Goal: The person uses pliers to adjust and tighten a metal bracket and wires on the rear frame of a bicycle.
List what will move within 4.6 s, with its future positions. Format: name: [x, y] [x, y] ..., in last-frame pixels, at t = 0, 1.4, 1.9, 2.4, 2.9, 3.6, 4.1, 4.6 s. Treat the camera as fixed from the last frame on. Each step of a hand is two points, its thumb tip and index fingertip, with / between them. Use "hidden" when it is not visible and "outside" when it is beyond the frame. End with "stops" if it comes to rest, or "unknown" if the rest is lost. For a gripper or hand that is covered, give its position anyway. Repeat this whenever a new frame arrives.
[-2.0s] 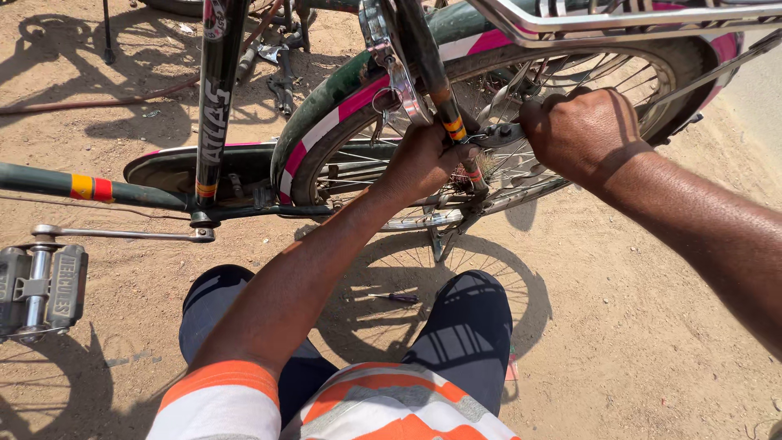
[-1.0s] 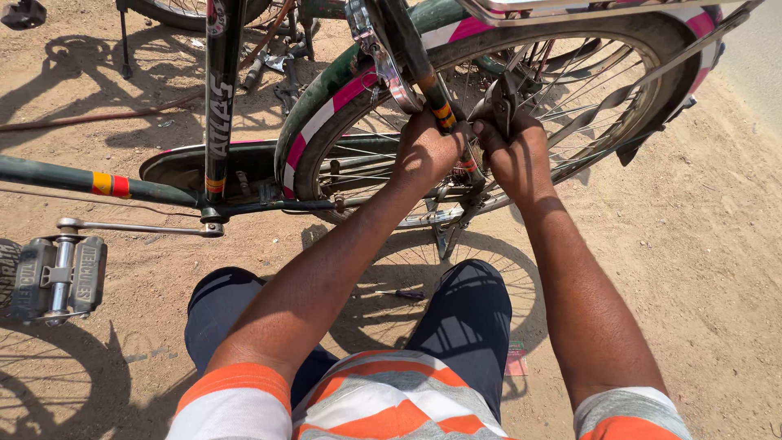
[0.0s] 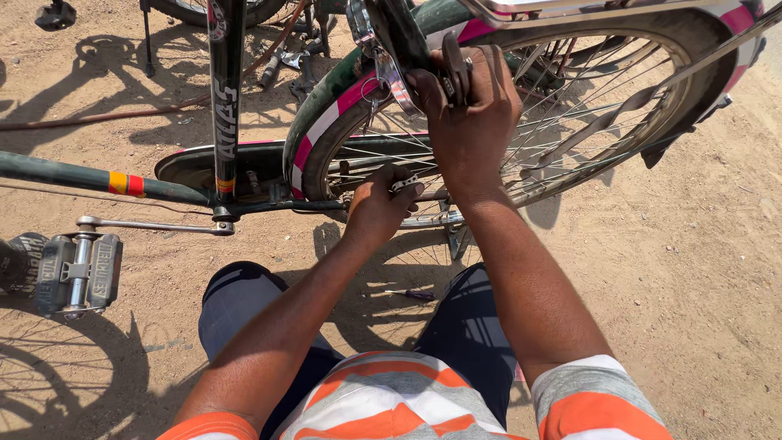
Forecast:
metal pliers: [455, 71] [498, 89] [493, 85] [491, 81] [495, 71] [499, 76] [497, 72] [500, 83]
short perforated metal strip: [404, 185] [331, 288] [331, 288] [331, 288] [331, 288] [331, 288] hidden hidden
left hand: [421, 186]/[410, 180] [409, 105]/[402, 92] [404, 104]/[398, 88] [386, 105]/[386, 100] [385, 100]/[383, 96] [433, 112]/[412, 93] [428, 110]/[411, 101] [428, 109]/[415, 107]
right hand: [430, 78]/[447, 69] [433, 101]/[442, 103] [426, 104]/[440, 106] [421, 109]/[440, 100] [423, 105]/[440, 94] [432, 105]/[438, 98] [436, 109]/[439, 101] [430, 102]/[442, 99]

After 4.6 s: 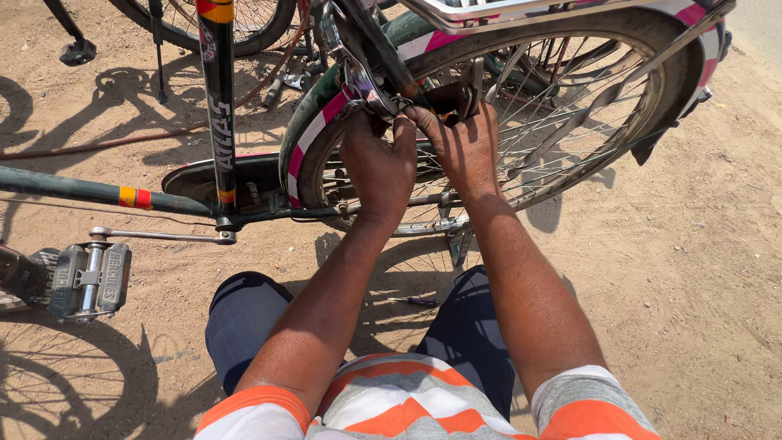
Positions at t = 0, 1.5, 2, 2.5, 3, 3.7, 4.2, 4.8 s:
metal pliers: [470, 90] [452, 113] [448, 115] [448, 112] [451, 105] [437, 80] [455, 86] [454, 98]
left hand: [404, 118]/[393, 117] [408, 115]/[388, 116] [409, 112]/[388, 118] [403, 112]/[397, 112] [380, 104]/[374, 90] [403, 122]/[382, 117] [410, 115]/[381, 101] [403, 117]/[387, 132]

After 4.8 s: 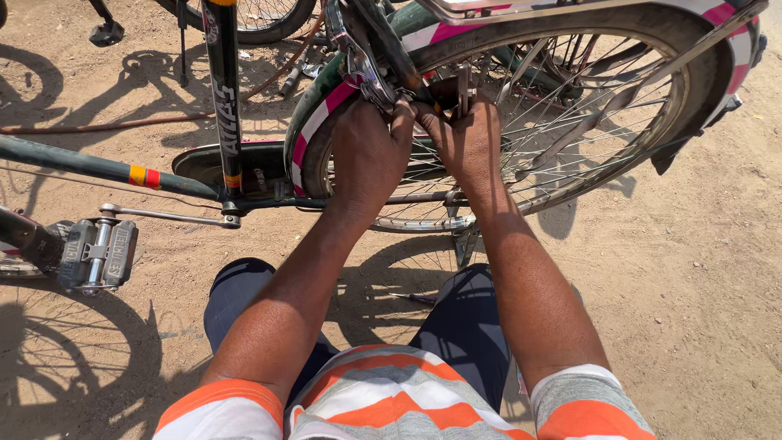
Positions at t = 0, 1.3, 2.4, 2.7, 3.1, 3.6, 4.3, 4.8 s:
metal pliers: [463, 90] [472, 70] [483, 136] [455, 128] [456, 122] [458, 128] [458, 133] [449, 129]
bent metal clamp bracket: hidden [417, 84] [427, 81] [427, 81] [427, 81] [427, 81] [427, 81] [435, 84]
left hand: [408, 108]/[392, 123] [408, 108]/[403, 99] [424, 104]/[410, 98] [437, 100]/[412, 91] [438, 97]/[408, 106] [440, 100]/[414, 99] [438, 104]/[416, 94] [437, 107]/[419, 94]
right hand: [415, 110]/[428, 99] [421, 83]/[439, 72] [499, 167]/[506, 149] [474, 152]/[469, 89] [463, 136]/[465, 105] [468, 138]/[472, 120] [466, 153]/[474, 122] [454, 161]/[470, 121]

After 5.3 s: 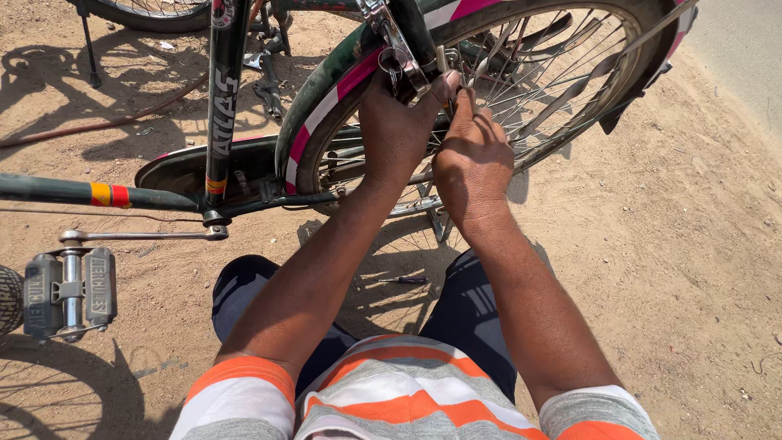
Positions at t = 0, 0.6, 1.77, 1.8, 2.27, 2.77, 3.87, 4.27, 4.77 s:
metal pliers: [455, 100] [456, 92] [455, 93] [455, 93] [459, 93] [411, 235] [340, 326] stops
left hand: [455, 81]/[427, 70] [442, 76]/[413, 60] [442, 85]/[409, 69] stops
right hand: [461, 130]/[470, 90] [451, 111]/[461, 91] [448, 100]/[456, 79] [448, 97]/[457, 80] [454, 100]/[462, 90] [410, 246]/[421, 247] [371, 258]/[366, 256] [366, 259]/[363, 252] [365, 256]/[360, 252]

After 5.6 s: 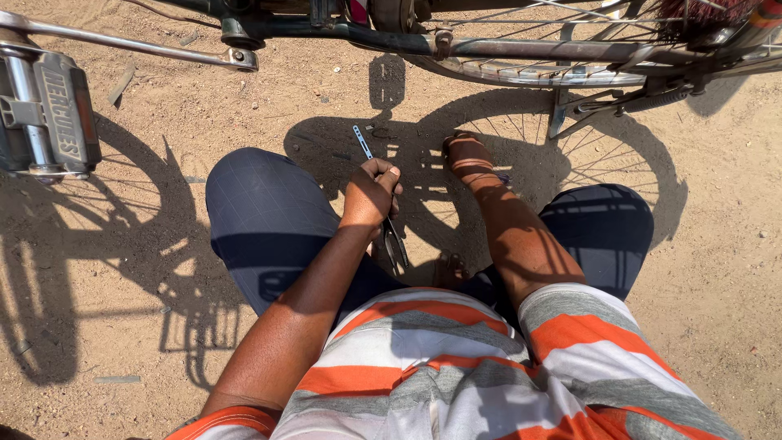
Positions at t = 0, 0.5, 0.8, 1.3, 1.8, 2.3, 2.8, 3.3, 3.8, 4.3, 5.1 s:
metal pliers: [392, 237] [396, 236] [413, 212] [440, 207] [514, 140] [502, 131] [602, 169] outside outside outside outside
left hand: [397, 169]/[398, 174] [391, 173]/[397, 170] [410, 169]/[411, 167] [498, 102]/[506, 97] outside outside outside outside outside outside outside
right hand: [453, 153]/[450, 149] [441, 149]/[443, 137] [426, 173]/[428, 159] outside unknown

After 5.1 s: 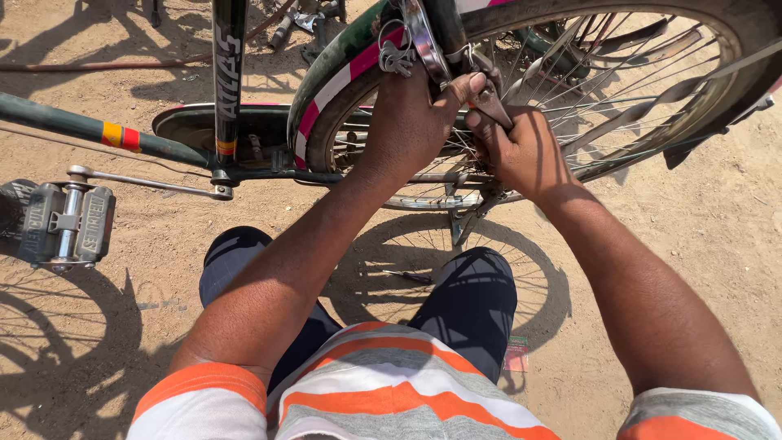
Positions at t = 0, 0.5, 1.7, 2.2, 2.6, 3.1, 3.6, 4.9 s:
metal pliers: [489, 103] [487, 108] [479, 94] [492, 85] [492, 90] [497, 97] [499, 93] [503, 86]
bent metal clamp bracket: [462, 54] [459, 50] [459, 50] [458, 44] [456, 43] [465, 49] [474, 50] [472, 30]
left hand: [478, 85]/[439, 76] [476, 83]/[443, 81] [489, 93]/[449, 87] [499, 68]/[451, 77] [494, 63]/[450, 87] [495, 77]/[453, 93] [491, 79]/[451, 67] [495, 49]/[474, 69]
right hand: [475, 118]/[479, 143] [476, 127]/[469, 145] [474, 124]/[471, 141] [497, 101]/[506, 65] [500, 112]/[508, 54] [487, 102]/[498, 81] [484, 100]/[503, 99] [523, 103]/[497, 122]

